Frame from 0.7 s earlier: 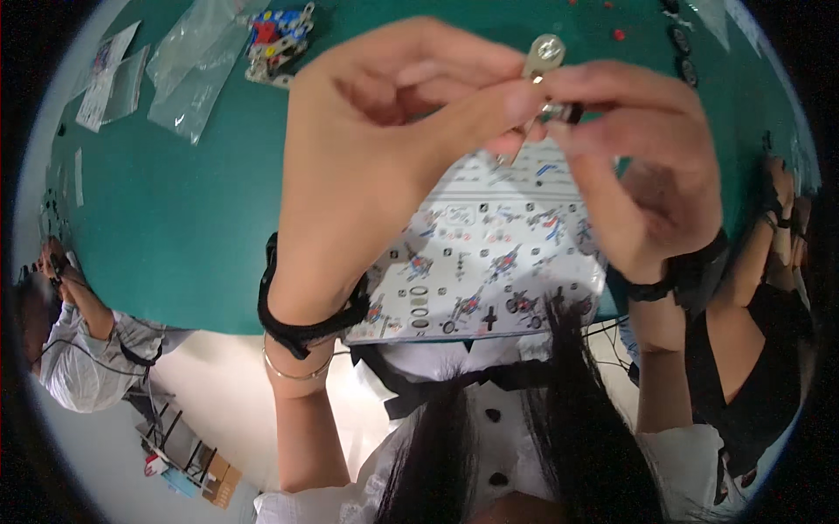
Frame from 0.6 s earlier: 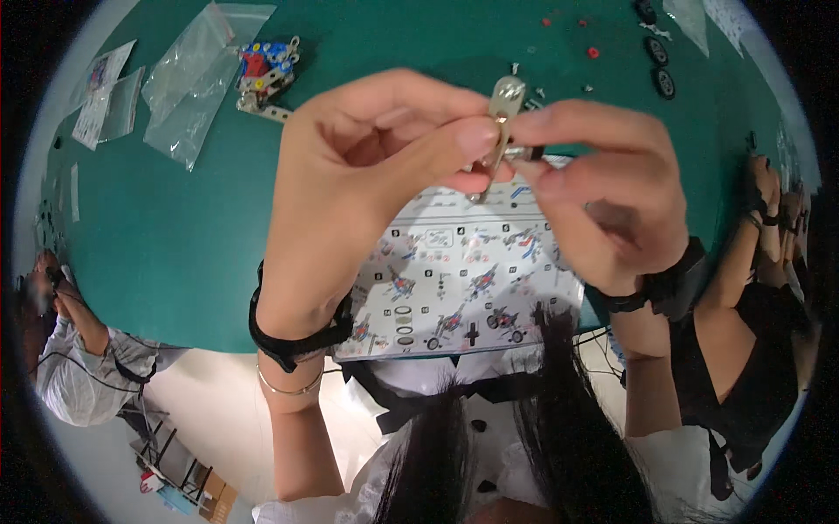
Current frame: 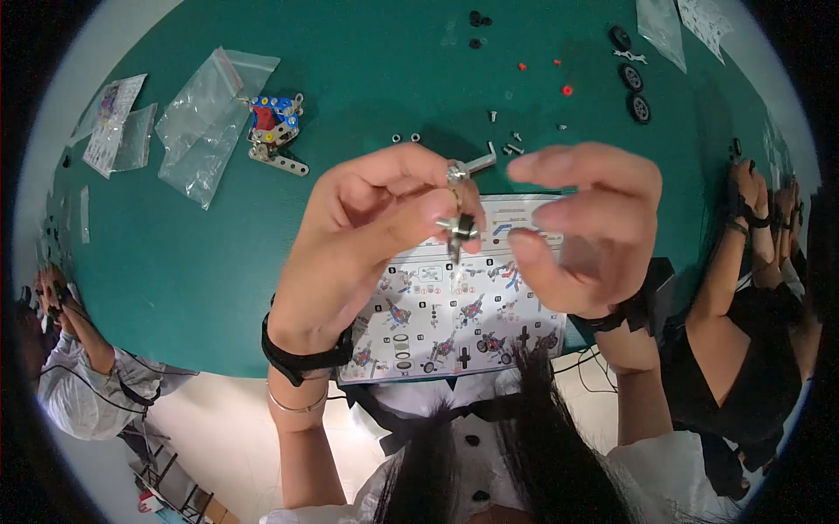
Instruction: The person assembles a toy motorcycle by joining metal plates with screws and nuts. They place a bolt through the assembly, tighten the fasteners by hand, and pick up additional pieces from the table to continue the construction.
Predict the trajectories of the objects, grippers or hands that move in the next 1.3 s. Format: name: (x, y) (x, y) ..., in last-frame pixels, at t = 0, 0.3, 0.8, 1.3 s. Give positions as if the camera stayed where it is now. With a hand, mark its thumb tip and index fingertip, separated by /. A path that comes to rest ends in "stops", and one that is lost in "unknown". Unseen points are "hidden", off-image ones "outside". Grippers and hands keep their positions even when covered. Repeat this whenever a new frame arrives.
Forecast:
metal strip with bolts and black spacer: (459, 212) (430, 208) (462, 221) (463, 212)
left hand: (443, 204)/(458, 198) (419, 215)/(412, 227) (442, 242)/(496, 206) (458, 207)/(483, 215)
right hand: (502, 234)/(531, 216) (521, 205)/(542, 157) (478, 224)/(473, 202) (467, 229)/(475, 204)

